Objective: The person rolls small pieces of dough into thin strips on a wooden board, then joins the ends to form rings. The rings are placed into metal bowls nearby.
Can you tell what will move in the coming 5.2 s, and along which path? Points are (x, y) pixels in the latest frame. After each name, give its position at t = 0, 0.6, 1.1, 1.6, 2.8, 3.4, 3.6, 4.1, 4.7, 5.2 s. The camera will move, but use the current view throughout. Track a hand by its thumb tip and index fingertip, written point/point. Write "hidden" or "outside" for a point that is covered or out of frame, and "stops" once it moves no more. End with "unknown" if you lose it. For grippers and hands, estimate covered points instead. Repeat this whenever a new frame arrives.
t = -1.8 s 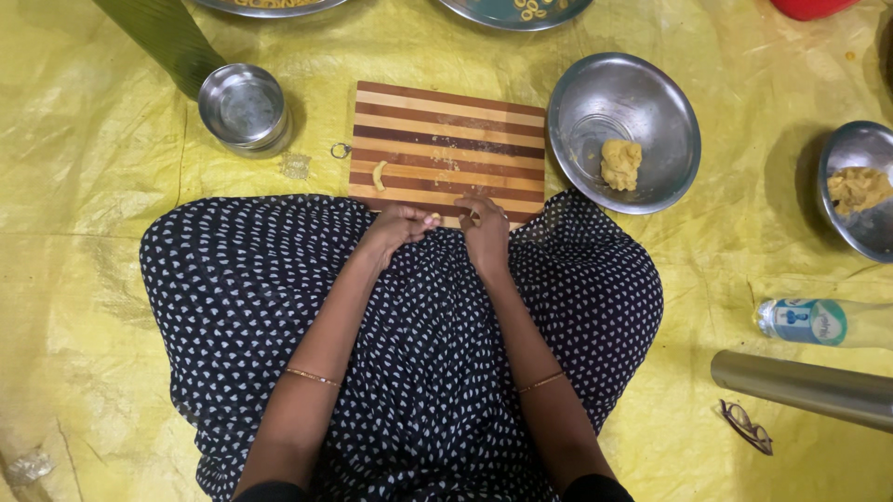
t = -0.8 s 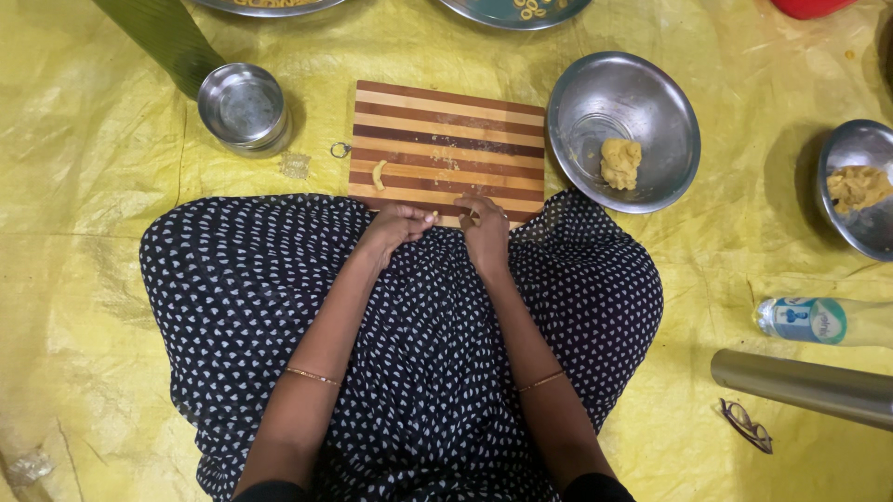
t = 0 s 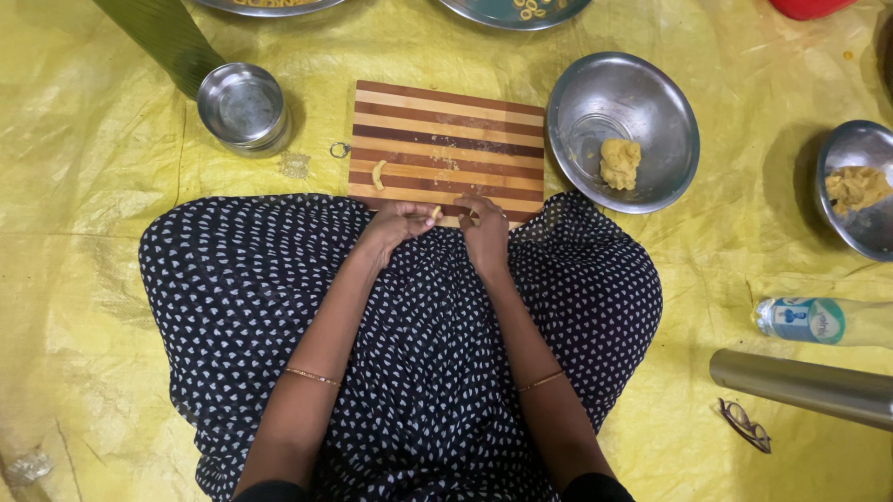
yellow dough strip: (377, 174) (377, 174) (377, 173) (378, 171) (446, 208) hidden hidden hidden hidden hidden
small dough ring: (472, 216) (452, 215) (472, 121) hidden hidden hidden hidden hidden hidden hidden
left hand: (438, 218)/(440, 212) (430, 198)/(438, 209) (388, 175)/(392, 172) (376, 179)/(369, 164) (444, 208)/(448, 187) (415, 172)/(396, 147) (411, 151)/(381, 121) (413, 165)/(384, 138) stops
right hand: (463, 216)/(458, 202) (442, 221)/(443, 204) (501, 108)/(484, 114) (450, 194)/(441, 189) (454, 218)/(443, 198) (491, 224)/(486, 194) (450, 252)/(469, 218) (448, 160)/(475, 127) (450, 158)/(486, 129) (438, 210)/(466, 182)

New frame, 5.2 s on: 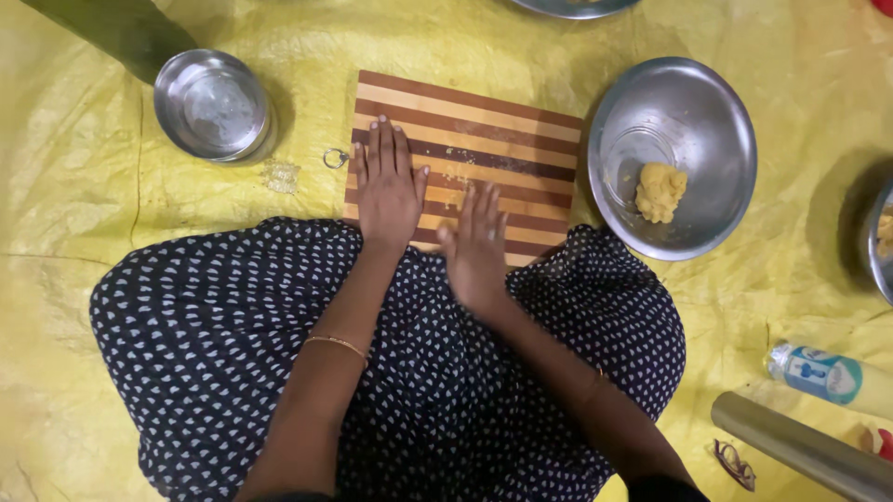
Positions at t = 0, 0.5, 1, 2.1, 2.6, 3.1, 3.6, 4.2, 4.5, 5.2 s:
yellow dough strip: hidden hidden (451, 193) hidden (495, 215) (491, 214) (487, 214) (465, 158) (454, 131) (452, 185)
right hand: (444, 221)/(478, 186) (514, 67)/(561, 37) (438, 204)/(475, 169) (447, 152)/(488, 117) (421, 187)/(452, 148) (459, 58)/(502, 22) (422, 188)/(447, 147) (465, 91)/(498, 53) (467, 74)/(504, 35) (474, 179)/(499, 139)

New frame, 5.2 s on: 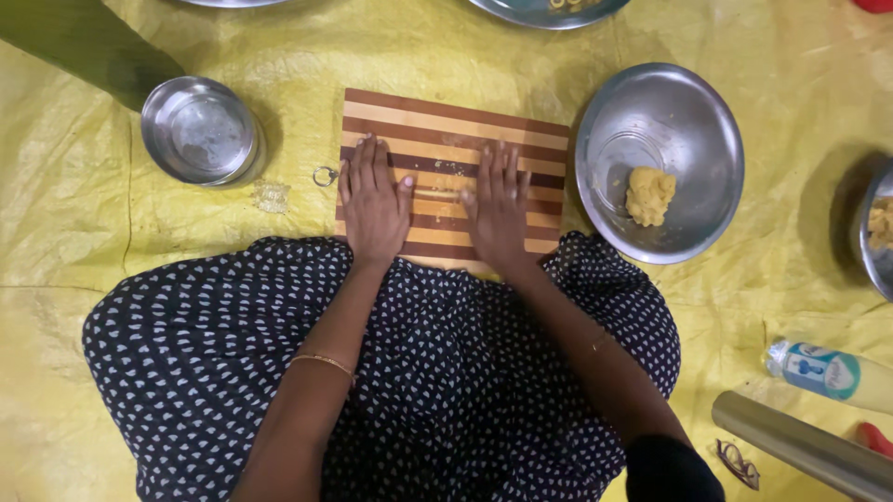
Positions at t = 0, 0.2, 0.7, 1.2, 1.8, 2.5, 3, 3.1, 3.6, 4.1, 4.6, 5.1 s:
yellow dough strip: (444, 194) (442, 167) (447, 175) (467, 205) (465, 212) (463, 221) (459, 152) (457, 160) (451, 216) (465, 203) (463, 203) (428, 208)
left hand: (408, 173)/(380, 142) (408, 175)/(379, 144) (411, 175)/(380, 144) (412, 173)/(381, 142) (411, 178)/(380, 146) (410, 170)/(382, 142) (411, 177)/(382, 148) (411, 177)/(383, 148) (381, 154)/(385, 143) (369, 157)/(361, 129) (367, 157)/(360, 130) (362, 151)/(362, 129)
right hand: (465, 188)/(488, 147) (460, 119)/(480, 78) (453, 149)/(474, 104) (430, 193)/(457, 149) (426, 87)/(464, 47) (422, 230)/(441, 187) (427, 72)/(452, 34) (422, 84)/(448, 45) (414, 210)/(442, 169) (399, 131)/(429, 93) (393, 132)/(421, 92) (438, 203)/(470, 169)

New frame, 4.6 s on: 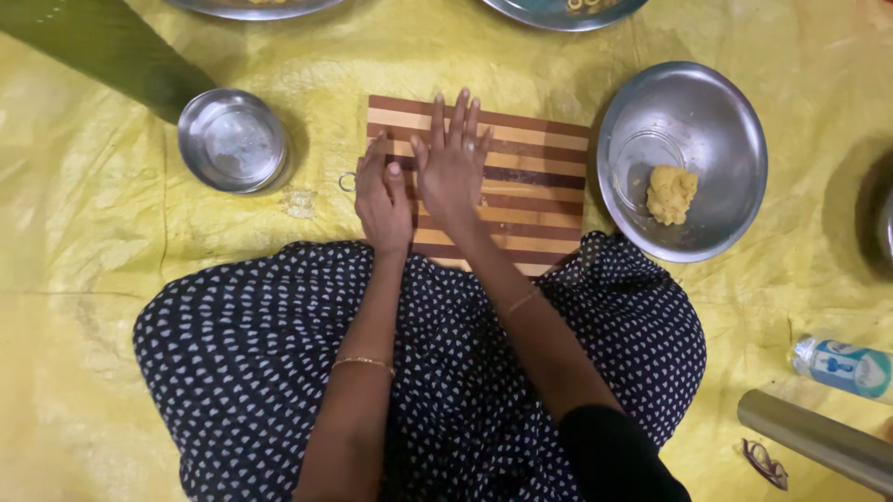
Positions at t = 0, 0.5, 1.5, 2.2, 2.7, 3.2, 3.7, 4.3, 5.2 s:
yellow dough strip: (483, 204) (449, 210) (450, 206) (477, 214) (495, 219) hidden hidden hidden (458, 201)
left hand: (391, 161)/(383, 135) (386, 155)/(385, 133) (393, 161)/(385, 136) (395, 166)/(389, 141) (398, 169)/(393, 146) (480, 152)/(481, 117) (441, 109)/(447, 89) (396, 153)/(392, 133) (433, 198)/(431, 182)
right hand: (414, 136)/(441, 96) (459, 205)/(489, 171) (456, 202)/(485, 160) (436, 99)/(467, 63) (423, 200)/(448, 159) (432, 237)/(452, 198) (449, 244)/(460, 212) (479, 245)/(482, 221) (473, 202)/(475, 199)

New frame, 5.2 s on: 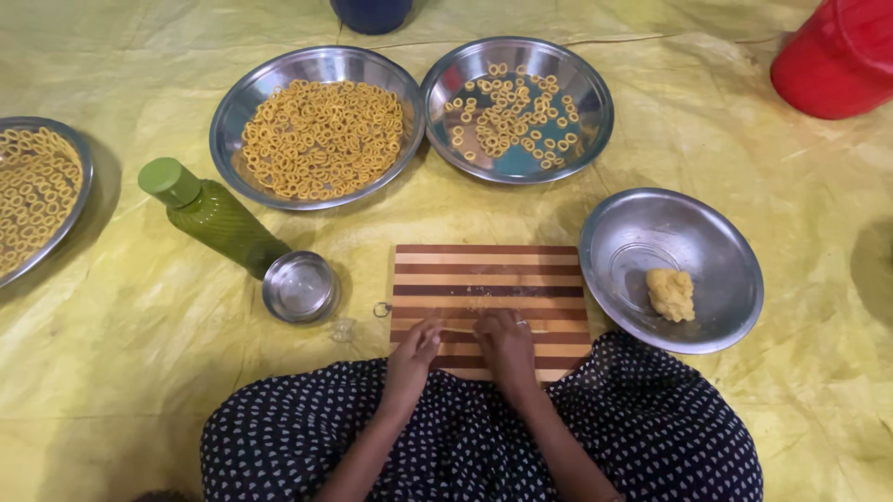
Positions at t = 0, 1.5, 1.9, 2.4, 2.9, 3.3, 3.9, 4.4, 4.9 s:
yellow dough strip: (462, 332) (469, 328) (469, 325) (471, 326) (471, 337) (468, 353) (471, 357) (468, 355) (478, 356)
left hand: (435, 330)/(437, 316) (467, 335)/(469, 330) (468, 336)/(467, 326) (466, 332)/(469, 326) (452, 324)/(460, 323) (456, 331)/(462, 332) (452, 325)/(461, 332) (447, 321)/(453, 333) (436, 310)/(444, 316)
right hand: (478, 331)/(479, 328) (482, 337)/(476, 332) (478, 334)/(476, 329) (480, 333)/(477, 328) (482, 339)/(470, 330) (470, 335)/(463, 318) (474, 332)/(465, 317) (467, 337)/(463, 333) (502, 243)/(494, 243)

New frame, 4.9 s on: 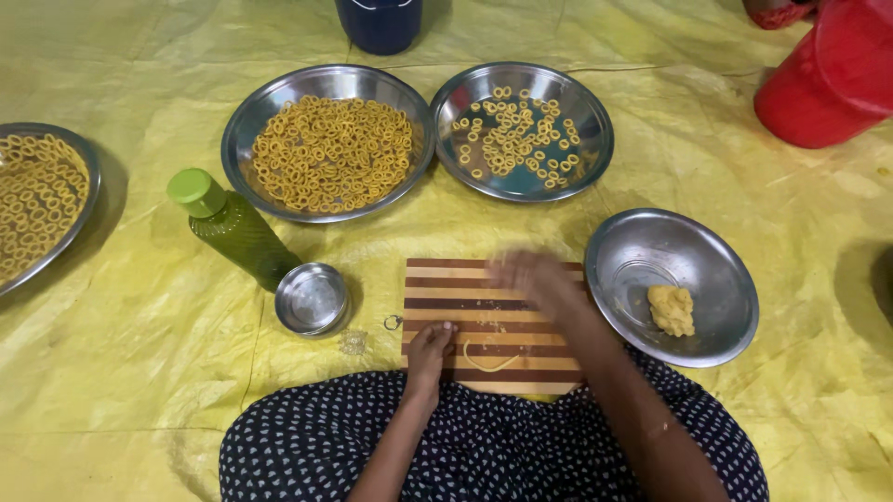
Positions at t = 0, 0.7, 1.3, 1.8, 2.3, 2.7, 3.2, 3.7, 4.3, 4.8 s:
yellow dough strip: (487, 368) (465, 360) (487, 353) (488, 339) (487, 344) (486, 345) (483, 346) (477, 345) (485, 346) (487, 349)
left hand: (448, 323)/(455, 329) (450, 330)/(456, 331) (470, 344)/(478, 346) (472, 352)/(477, 350) (476, 363)/(476, 353) (471, 361)/(474, 356) (467, 350)/(470, 350) (475, 354)/(472, 349) (478, 357)/(480, 348) (480, 355)/(480, 353)
right hand: (514, 259)/(505, 260) (486, 378)/(484, 358) (493, 354)/(487, 348) (504, 348)/(500, 334) (501, 347)/(497, 341) (497, 347)/(495, 341) (495, 350)/(491, 346) (486, 357)/(484, 349) (491, 354)/(491, 341) (491, 354)/(491, 342)

